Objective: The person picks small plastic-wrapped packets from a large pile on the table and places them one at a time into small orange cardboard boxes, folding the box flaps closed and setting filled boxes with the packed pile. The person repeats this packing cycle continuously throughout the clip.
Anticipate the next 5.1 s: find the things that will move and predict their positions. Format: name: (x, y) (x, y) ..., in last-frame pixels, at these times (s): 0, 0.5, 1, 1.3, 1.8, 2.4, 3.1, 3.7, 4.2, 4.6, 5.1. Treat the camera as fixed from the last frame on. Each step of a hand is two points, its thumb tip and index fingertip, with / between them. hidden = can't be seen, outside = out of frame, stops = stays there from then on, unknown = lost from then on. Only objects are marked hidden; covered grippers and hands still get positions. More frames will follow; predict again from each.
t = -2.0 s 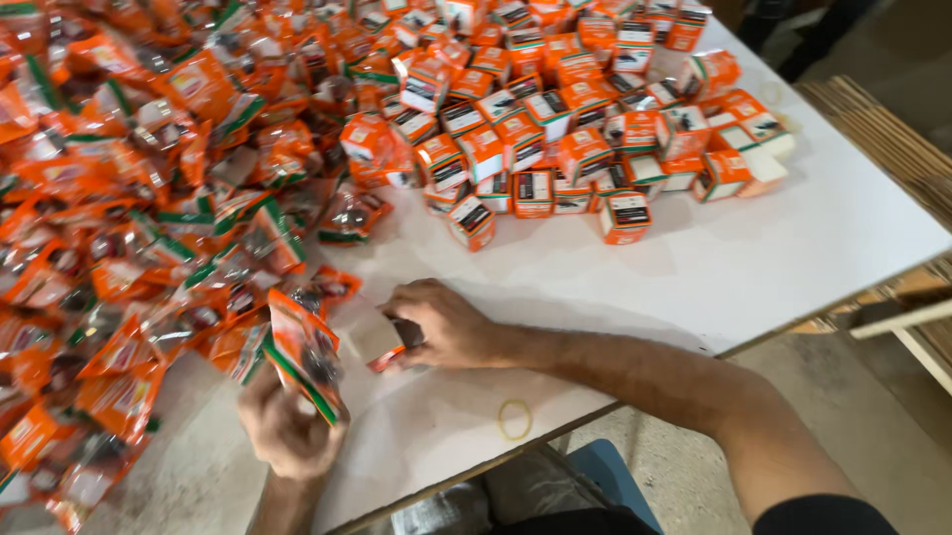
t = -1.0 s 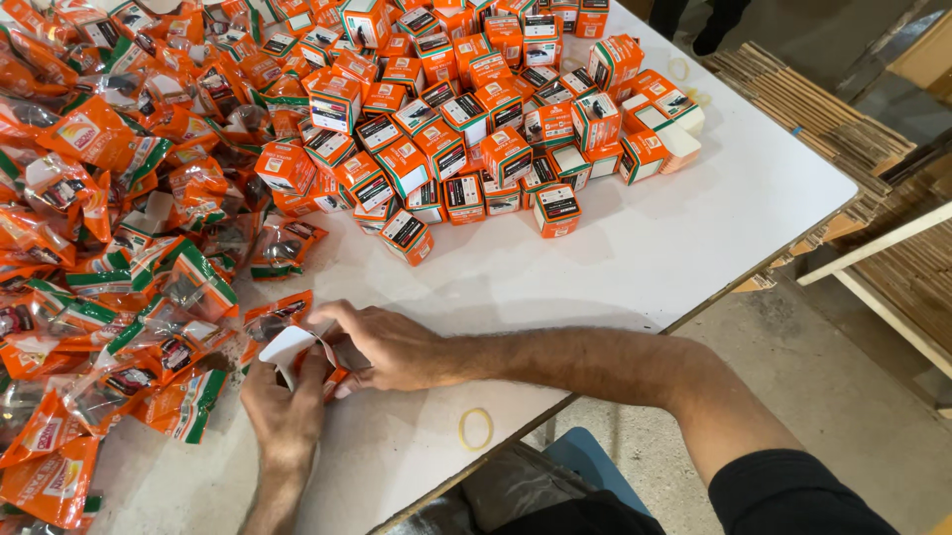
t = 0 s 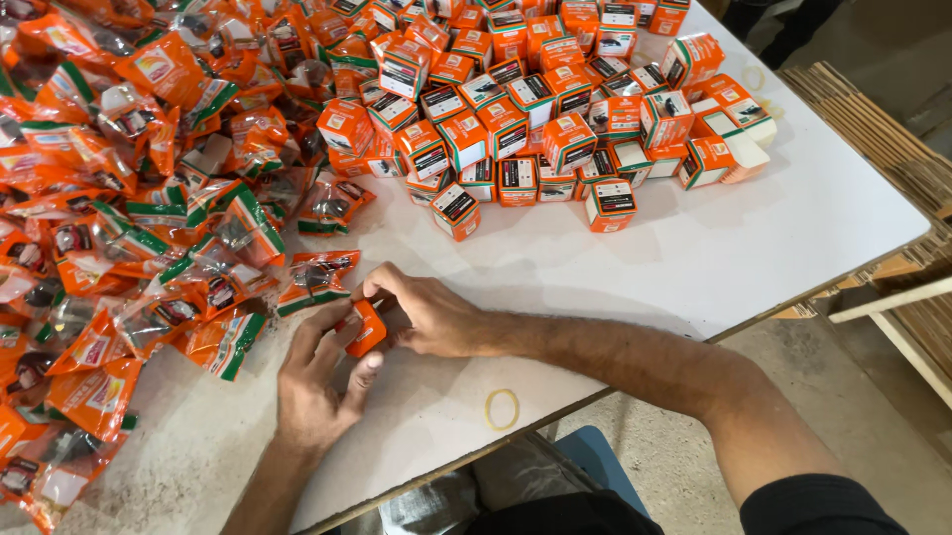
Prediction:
small orange cardboard box: (361, 327) (368, 339) (335, 138) hidden hidden hidden hidden hidden hidden hidden hidden
small orange cardboard box: hidden hidden hidden hidden hidden (356, 178) (362, 230) (334, 251) (327, 260) (327, 264) (314, 269)
orange and green plastic packet: (317, 279) (317, 279) (317, 279) (317, 279) (317, 279) (317, 279) (309, 252) (342, 254) hidden hidden hidden
left hand: (373, 349)/(357, 317) (368, 369)/(366, 343) (295, 333)/(267, 308) (240, 223)/(213, 197) (209, 95)/(206, 76) (352, 182)/(341, 163) (316, 261)/(297, 238) (336, 255)/(324, 242) (321, 261)/(322, 247) (324, 259)/(326, 249) (320, 286)/(310, 265)
right hand: (388, 342)/(373, 297) (381, 363)/(366, 333) (343, 199)/(319, 155) (328, 256)/(297, 220) (313, 200)/(288, 172) (351, 209)/(358, 155) (370, 260)/(359, 219) (351, 285)/(338, 235) (339, 292)/(326, 253) (340, 290)/(335, 258) (333, 291)/(336, 247)

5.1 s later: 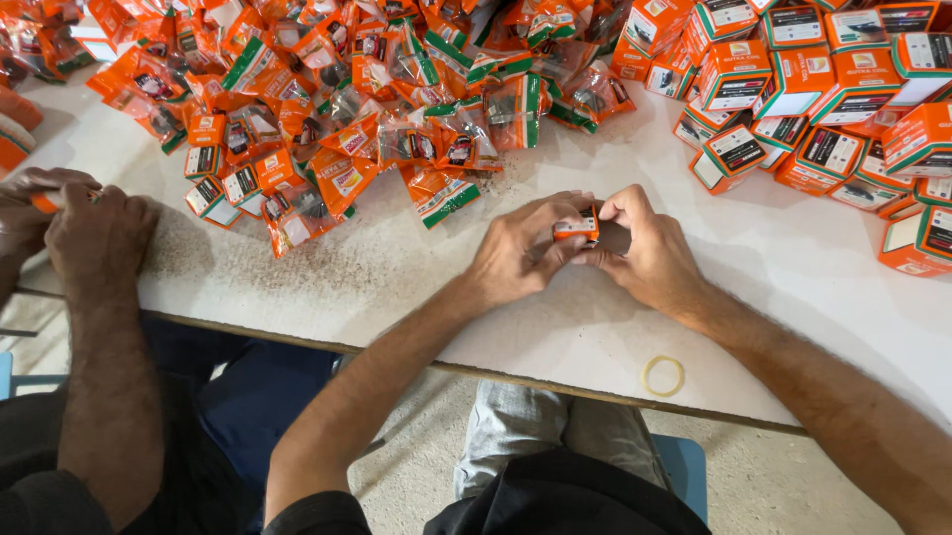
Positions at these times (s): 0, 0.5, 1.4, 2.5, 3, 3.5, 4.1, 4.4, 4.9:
small orange cardboard box: (204, 147) (204, 147) (232, 110) (245, 163) (268, 185) (171, 202) (183, 234) (296, 277) (663, 166)
small orange cardboard box: (257, 178) (257, 178) (257, 178) (290, 159) (317, 212) (238, 207) (274, 264) (371, 335) (664, 237)
small orange cardboard box: (211, 201) (211, 201) (211, 201) (211, 201) (211, 201) (209, 125) (233, 203) (352, 233) (707, 185)
left hand: (575, 249)/(582, 223) (571, 259)/(578, 236) (251, 99)/(234, 69) (268, 176)/(256, 159) (310, 212)/(271, 179) (203, 191)/(158, 181) (238, 255)/(196, 225) (347, 324)/(323, 288) (677, 255)/(688, 193)
right hand: (577, 256)/(610, 211) (573, 255)/(586, 234) (546, 183)/(554, 114) (335, 233)/(338, 160) (279, 158)/(237, 126) (175, 165)/(102, 99) (204, 214)/(177, 196) (357, 278)/(315, 240) (700, 231)/(712, 168)

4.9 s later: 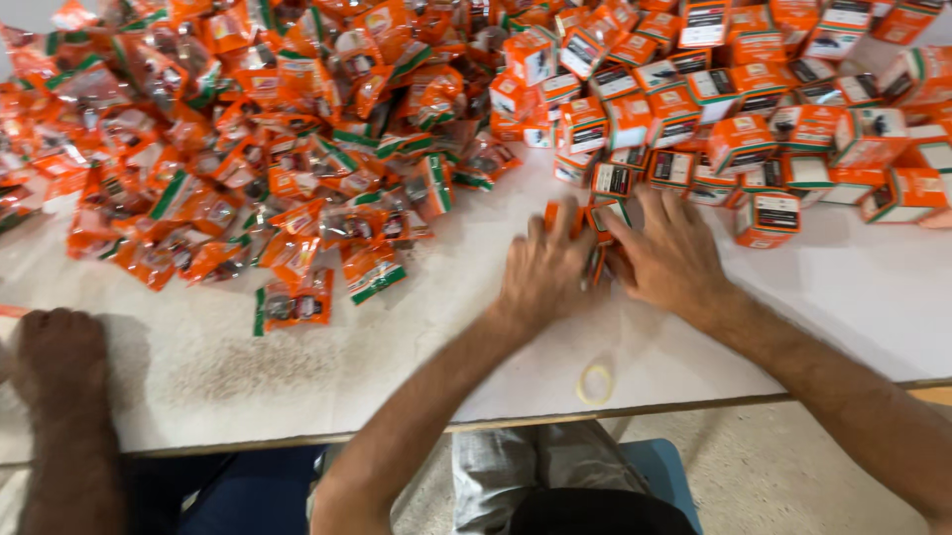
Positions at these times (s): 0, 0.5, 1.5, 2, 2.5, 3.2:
small orange cardboard box: (562, 218) (599, 138) (599, 138) hidden hidden hidden
small orange cardboard box: (595, 265) (527, 280) (628, 208) (628, 208) (628, 208) hidden
small orange cardboard box: (608, 220) (639, 215) hidden hidden hidden hidden
left hand: (599, 279)/(593, 231) (577, 297)/(545, 219) (570, 140)/(500, 96) (552, 70)/(504, 34) (336, 150)/(335, 107) (288, 145)/(277, 109)
right hand: (611, 256)/(604, 209) (743, 244)/(778, 189) outside unknown

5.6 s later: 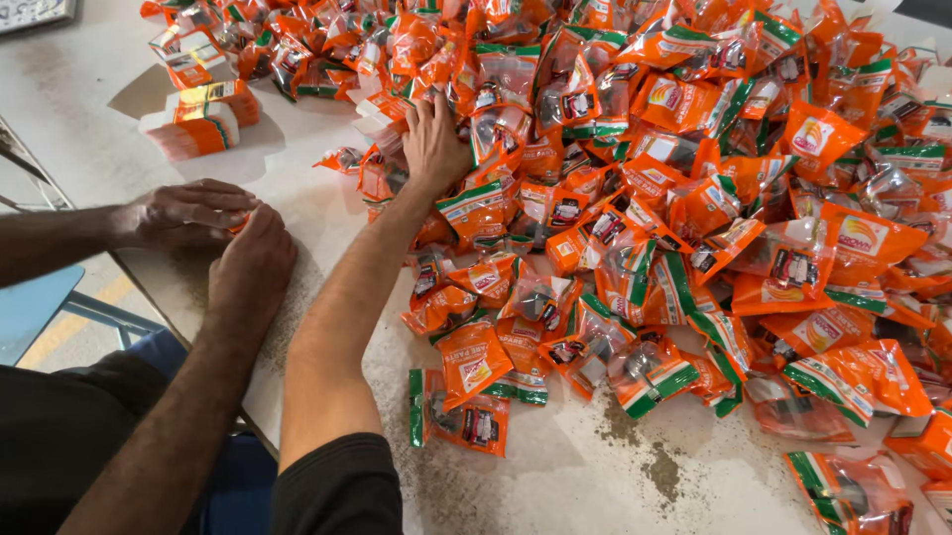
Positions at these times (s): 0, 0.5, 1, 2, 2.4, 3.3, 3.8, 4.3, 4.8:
open orange box with white flap: hidden hidden hidden hidden hidden (758, 282) (875, 387) outside outside
left hand: (482, 114)/(443, 67) (471, 105)/(448, 77) (651, 182)/(666, 188) (674, 448)/(687, 394) (591, 361)/(615, 313) (682, 282)/(693, 248) (798, 479)/(831, 428) (626, 188)/(626, 142) (873, 237)/(892, 134)

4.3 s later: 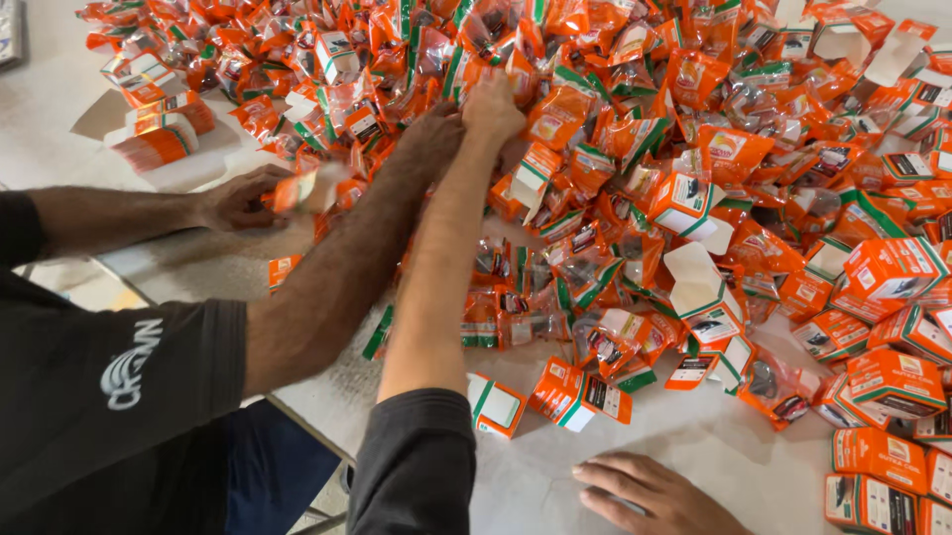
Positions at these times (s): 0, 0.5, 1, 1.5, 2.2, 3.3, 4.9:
left hand: (518, 98)/(511, 61) (680, 96)/(668, 17) (760, 70)/(774, 24) (613, 142)/(623, 125) (625, 65)/(619, 58) (630, 138)/(679, 89) (672, 21)/outside
right hand: outside/(588, 493) (613, 522)/(589, 486) (613, 520)/(592, 487) outside/(595, 502) outside/(599, 501) (632, 530)/(611, 492) (603, 484)/(598, 455)

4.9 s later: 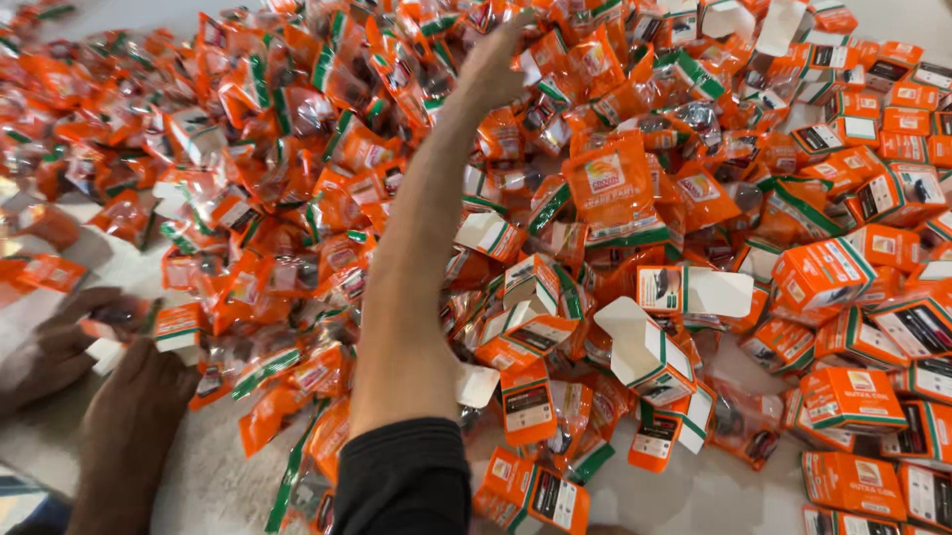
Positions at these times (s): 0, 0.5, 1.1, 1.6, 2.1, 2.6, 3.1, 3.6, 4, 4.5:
small orange cardboard box: (530, 492) (530, 492) (530, 492) (544, 431) outside stops
small orange cardboard box: (544, 59) (538, 123) outside outside outside outside outside outside outside outside
orange and green plastic packet: hidden (567, 455) (567, 455) (567, 455) (567, 455) outside outside outside hidden hidden
left hand: (526, 49)/outside (550, 146)/(532, 98) outside (528, 502)/(547, 472) outside outside outside outside outside outside
right hand: outside/(560, 520) outside outside outside outside outside outside outside outside outside

